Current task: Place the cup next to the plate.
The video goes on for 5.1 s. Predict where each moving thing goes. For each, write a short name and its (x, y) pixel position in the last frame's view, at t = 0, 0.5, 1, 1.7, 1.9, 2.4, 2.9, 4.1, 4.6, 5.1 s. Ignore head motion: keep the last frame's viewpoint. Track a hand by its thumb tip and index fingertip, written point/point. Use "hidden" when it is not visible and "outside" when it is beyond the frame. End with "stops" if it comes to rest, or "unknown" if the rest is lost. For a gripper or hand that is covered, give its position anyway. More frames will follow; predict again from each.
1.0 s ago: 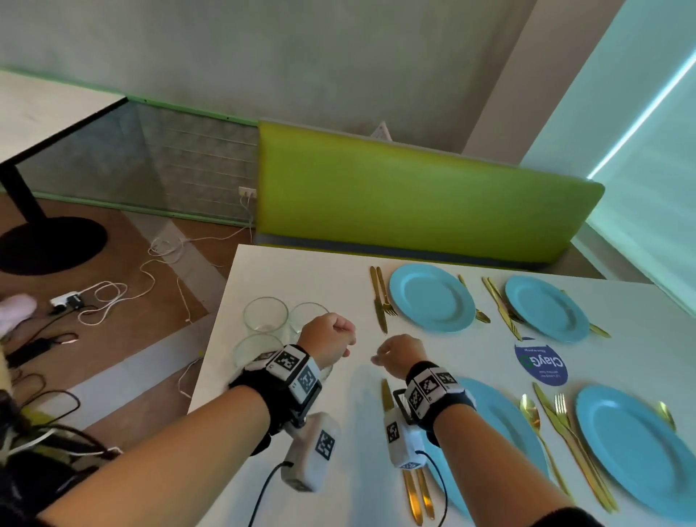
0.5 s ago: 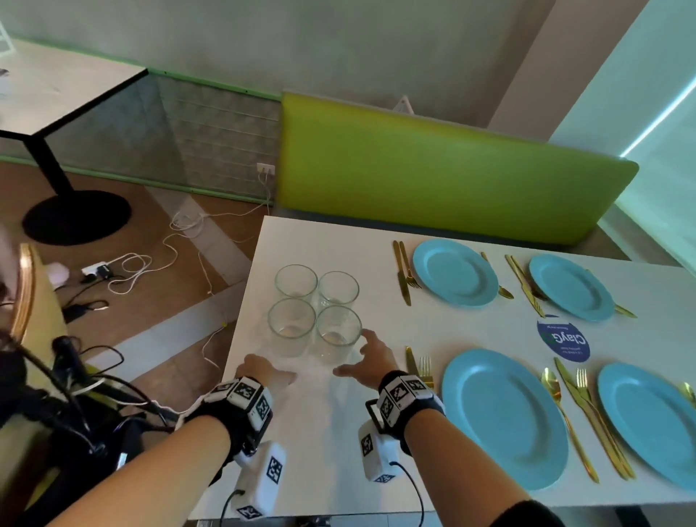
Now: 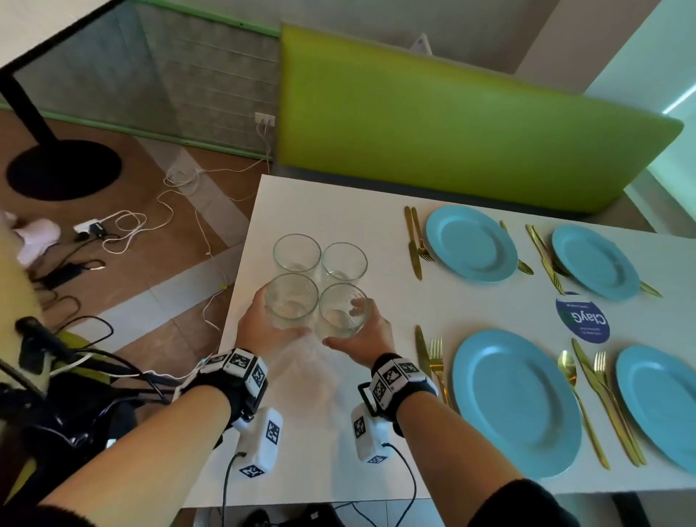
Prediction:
clear drinking glass: (291, 301) (353, 310) (538, 288) (623, 298) (619, 301) (621, 307) (622, 310) (617, 313) stops
clear drinking glass: (343, 311) (438, 317) (641, 321) (695, 324) (689, 324) stops
clear drinking glass: (297, 256) (297, 256) (297, 256) (297, 256) (297, 256) (297, 256) (297, 256) (297, 256) (296, 258) (329, 261)
clear drinking glass: (344, 265) (344, 265) (344, 265) (344, 265) (344, 265) (344, 265) (344, 265) (344, 265) (344, 266) (389, 269)
left hand: (308, 329)/(275, 286) (369, 343)/(339, 292) (543, 320)/(515, 268) (625, 326)/(596, 287) (619, 328)/(593, 289) (619, 332)/(597, 295) (623, 337)/(593, 294) (335, 321)/(314, 323) (316, 290)/(268, 255) (341, 290)/(316, 258)
right hand: (324, 339)/(351, 304) (416, 342)/(448, 318) (612, 329)/(647, 334) (668, 326)/outside (665, 327)/(693, 338) (658, 324)/(687, 334) (658, 329)/(690, 341) (382, 313)/(407, 288) (326, 293)/(366, 259) (370, 291)/(399, 269)

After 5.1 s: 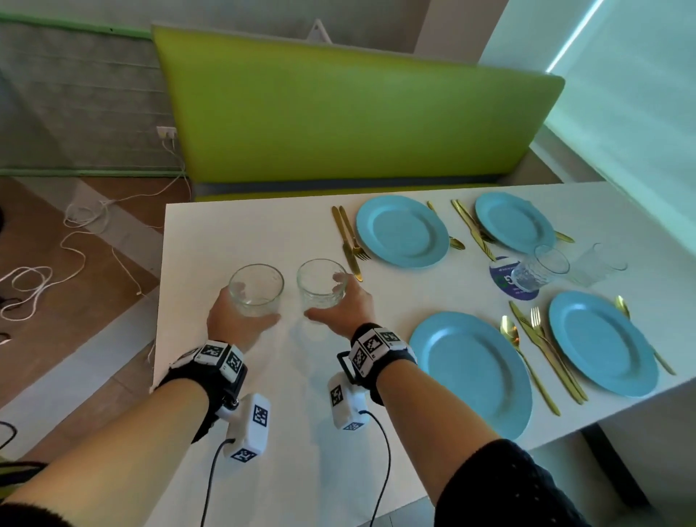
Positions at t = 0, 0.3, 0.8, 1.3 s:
clear drinking glass: (257, 291) (356, 283) (408, 276) (410, 279)
clear drinking glass: (322, 285) (442, 274) (495, 275) (494, 275)
left hand: (279, 315)/(245, 287) (373, 310)/(343, 274) (423, 300)/(391, 264) (423, 303)/(397, 273)
right hand: (309, 310)/(336, 278) (425, 292)/(455, 273) (475, 289)/(507, 280) (471, 287)/(507, 281)

